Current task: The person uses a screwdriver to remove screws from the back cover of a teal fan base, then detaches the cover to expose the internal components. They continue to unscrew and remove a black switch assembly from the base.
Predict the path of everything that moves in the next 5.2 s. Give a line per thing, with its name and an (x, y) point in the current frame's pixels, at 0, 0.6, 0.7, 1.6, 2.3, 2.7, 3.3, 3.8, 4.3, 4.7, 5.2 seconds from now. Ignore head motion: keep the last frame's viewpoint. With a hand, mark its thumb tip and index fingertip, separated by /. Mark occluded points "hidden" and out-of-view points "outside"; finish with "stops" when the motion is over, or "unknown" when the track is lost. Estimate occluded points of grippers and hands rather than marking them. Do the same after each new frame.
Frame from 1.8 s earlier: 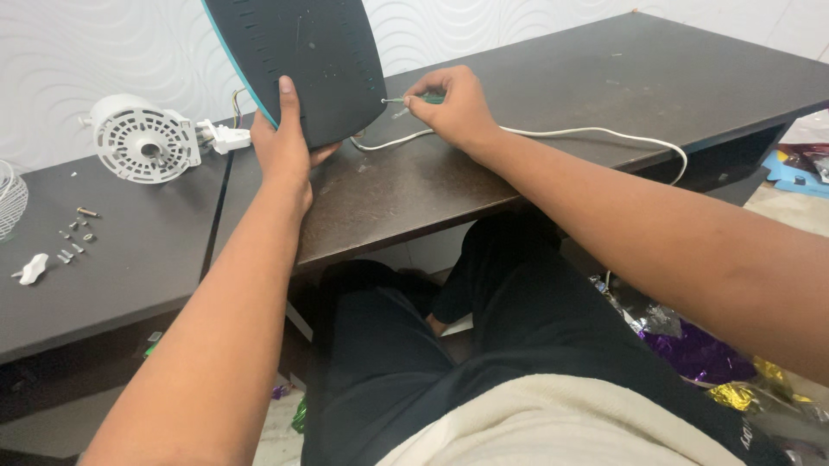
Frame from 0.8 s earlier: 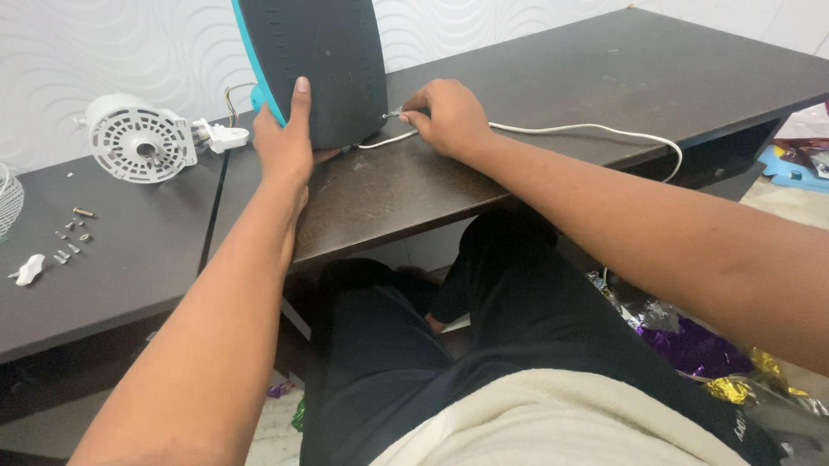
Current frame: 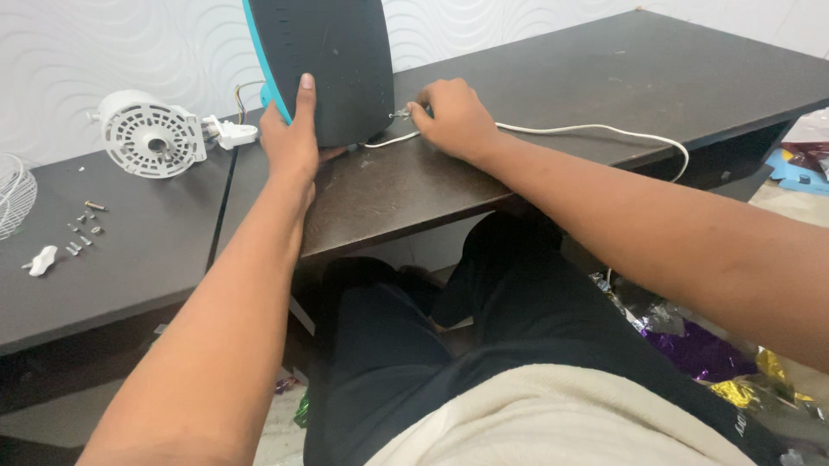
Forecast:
teal fan base: (268, 73) (269, 74) (269, 74) (267, 74) (266, 70) (268, 68) (234, 69) (241, 72) (249, 73) (260, 75) (268, 74)
black base cover: (326, 63) (327, 64) (327, 65) (325, 64) (324, 61) (325, 61) (298, 54) (303, 58) (309, 59) (317, 63) (325, 64)
small silver screw: (391, 115) (393, 117) (393, 117) (390, 116) (390, 115) (391, 118) (379, 86) (382, 93) (384, 96) (389, 104) (390, 114)
left hand: (305, 76)/(307, 90) (307, 77)/(308, 90) (308, 76)/(310, 89) (303, 77)/(308, 90) (303, 76)/(307, 88) (306, 76)/(309, 89) (279, 71)/(291, 86) (281, 74)/(294, 87) (288, 74)/(299, 90) (296, 76)/(302, 90) (303, 77)/(305, 88)
right hand: (409, 105)/(417, 107) (409, 118)/(411, 114) (416, 116)/(408, 112) (413, 117)/(407, 114) (405, 116)/(413, 112) (419, 120)/(412, 117) (414, 109)/(414, 99) (408, 101)/(409, 99) (410, 100)/(408, 94) (413, 108)/(409, 99) (409, 112)/(418, 109)

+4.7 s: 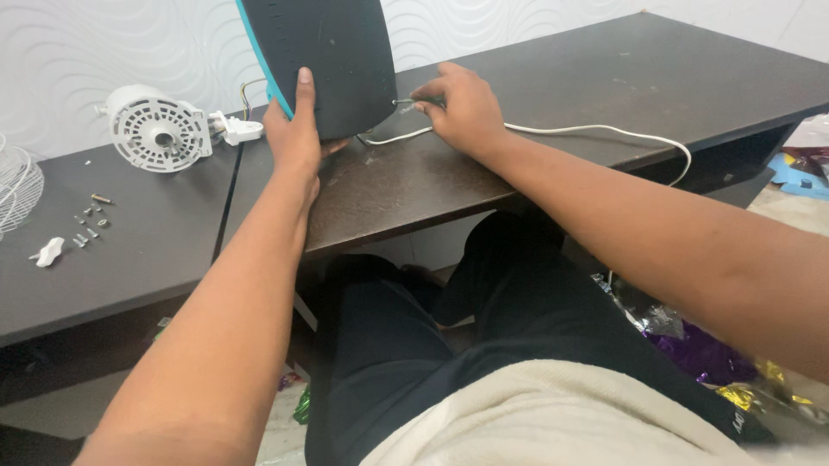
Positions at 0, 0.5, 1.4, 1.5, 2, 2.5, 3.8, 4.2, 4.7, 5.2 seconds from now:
right hand: (419, 106)/(415, 96) (414, 109)/(423, 107) (410, 105)/(420, 105) (414, 106)/(422, 110) (420, 116)/(417, 108) (415, 113)/(420, 110) (411, 115)/(421, 107) (415, 116)/(419, 112) stops

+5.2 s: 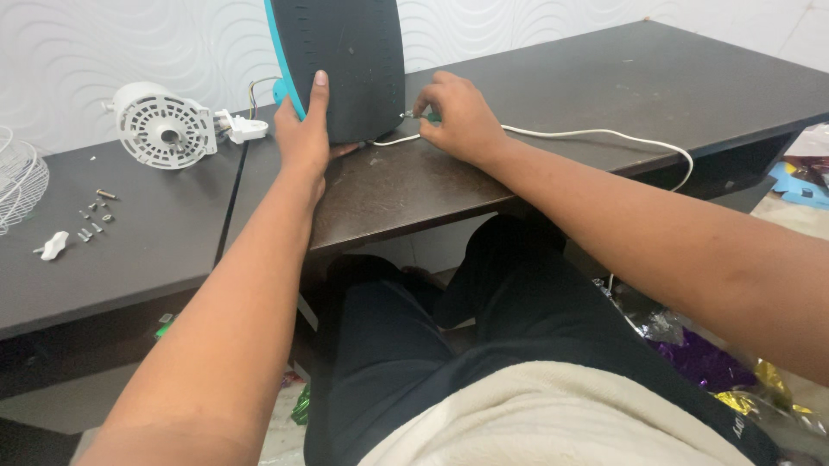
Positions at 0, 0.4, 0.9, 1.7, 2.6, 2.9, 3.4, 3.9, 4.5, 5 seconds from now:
teal fan base: (285, 70) (285, 69) (285, 72) (285, 72) (284, 71) (283, 71) (278, 68) (284, 74) (286, 74) (272, 93)
green screwdriver: (429, 115) (430, 113) (430, 116) (430, 117) (429, 115) (439, 89) (427, 95) (427, 93) (429, 90) (412, 97)
small silver screw: (402, 115) (403, 113) (402, 115) (401, 113) (402, 112) (400, 115) (402, 115) (404, 107) (409, 109) (384, 114)
left hand: (320, 73)/(323, 86) (321, 73)/(322, 87) (320, 73)/(321, 86) (320, 73)/(318, 86) (320, 75)/(319, 88) (327, 78)/(275, 75) (378, 127)/(372, 80) (371, 127)/(381, 120) (373, 132)/(381, 122) (378, 114)/(376, 107)
right hand: (424, 122)/(424, 115) (421, 113)/(425, 112) (420, 117)/(425, 111) (420, 120)/(424, 111) (423, 116)/(426, 112) (419, 99)/(433, 104) (407, 119)/(421, 119) (406, 107)/(420, 116) (415, 113)/(419, 109) (391, 115)/(392, 122)

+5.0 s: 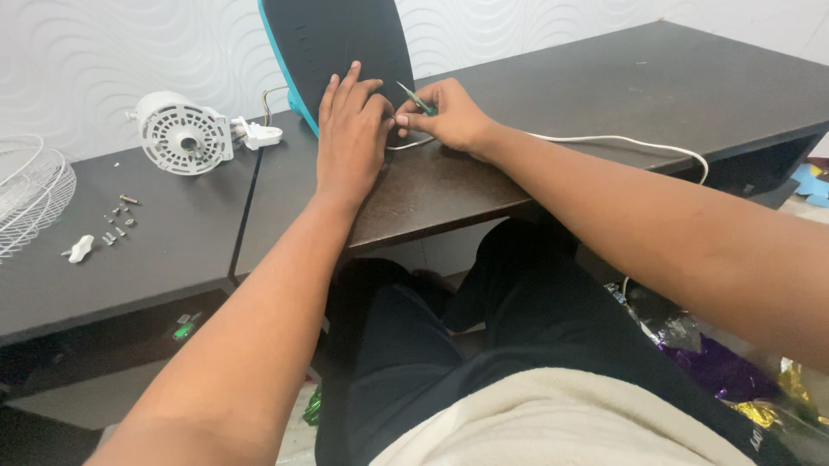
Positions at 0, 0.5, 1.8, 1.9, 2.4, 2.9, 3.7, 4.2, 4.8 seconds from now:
teal fan base: (293, 87) (293, 87) (293, 87) (293, 87) (293, 87) (293, 87) (293, 87) (270, 85) (303, 73)
black base cover: (341, 62) (341, 62) (341, 62) (341, 62) (341, 62) (341, 62) (341, 62) (333, 75) (358, 70)
green screwdriver: (420, 102) (417, 102) (314, 190) (315, 191) (316, 191) (316, 191) (318, 184) (405, 98) hidden
small silver screw: (392, 119) hidden hidden hidden hidden (76, 262) stops
left hand: (386, 119)/(384, 112) (385, 118)/(383, 115) (106, 246)/(108, 236) (99, 249)/(105, 239) (102, 251)/(113, 238) (75, 253)/(67, 233) (155, 173)/(139, 161) (335, 103)/(264, 71) (358, 116)/(295, 63)
right hand: (399, 120)/(400, 127) (393, 116)/(396, 127) (288, 209)/(314, 202) (290, 211)/(314, 204) (292, 209)/(317, 206) (292, 208)/(313, 206) (295, 197)/(319, 203) (408, 82)/(381, 100) (444, 6)/outside

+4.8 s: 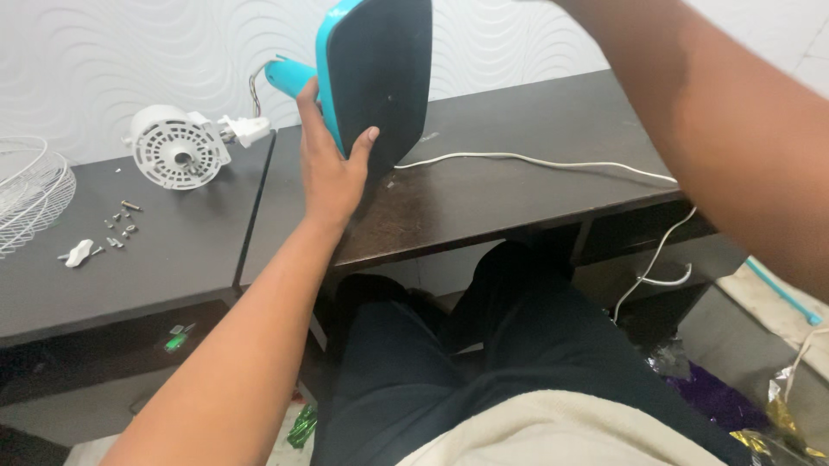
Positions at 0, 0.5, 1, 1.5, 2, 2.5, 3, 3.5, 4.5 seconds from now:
teal fan base: (326, 88) (329, 94) (310, 99) (297, 129) (295, 123) (290, 127) (294, 118) (411, 122) (338, 92)
black base cover: (380, 88) (379, 90) (366, 95) (349, 106) (348, 98) (346, 103) (351, 100) (338, 116) (493, 70)
green screwdriver: hidden hidden hidden outside outside outside outside (383, 6) (551, 48)
left hand: (372, 131)/(315, 77) (382, 132)/(316, 68) (326, 81)/(304, 50) (294, 26)/(328, 8) (291, 18)/outside (290, 25)/(321, 4) (287, 26)/(317, 8) (325, 101)/(260, 80) (450, 113)/(467, 73)
right hand: (462, 32)/(465, 24) outside/(558, 2) (682, 64)/(672, 81) (632, 98)/(625, 114) (482, 19)/(481, 33) outside/(360, 2) outside outside/(372, 3) outside/(542, 36)

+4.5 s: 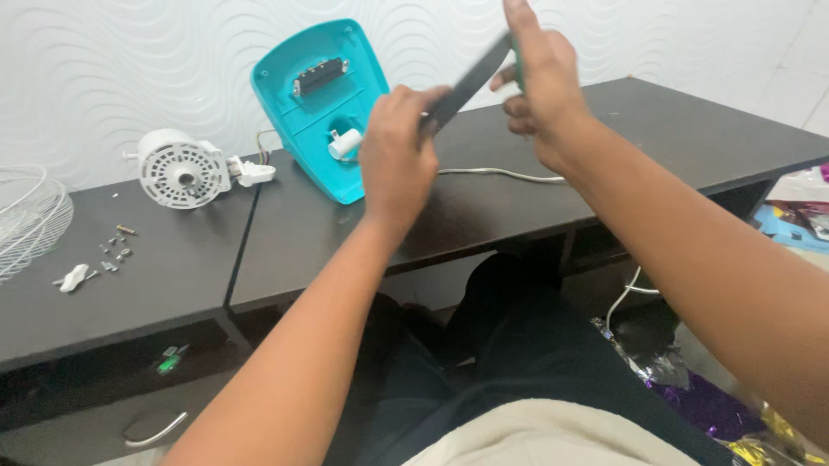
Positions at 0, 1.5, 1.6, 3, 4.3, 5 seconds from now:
teal fan base: (323, 109) (331, 110) (330, 109) (365, 114) (357, 108) (355, 108)
black base cover: (466, 85) (529, 134) stops
green screwdriver: (519, 65) (449, 124) (432, 152) hidden (427, 142) (417, 141)
left hand: (429, 126)/(442, 89) (303, 127)/(287, 134) (303, 129)/(300, 129) (364, 151)/(353, 141) (369, 155)/(344, 138) (369, 157)/(341, 136)
right hand: (517, 7)/(512, 54) (447, 102)/(446, 131) (415, 126)/(414, 146) unknown

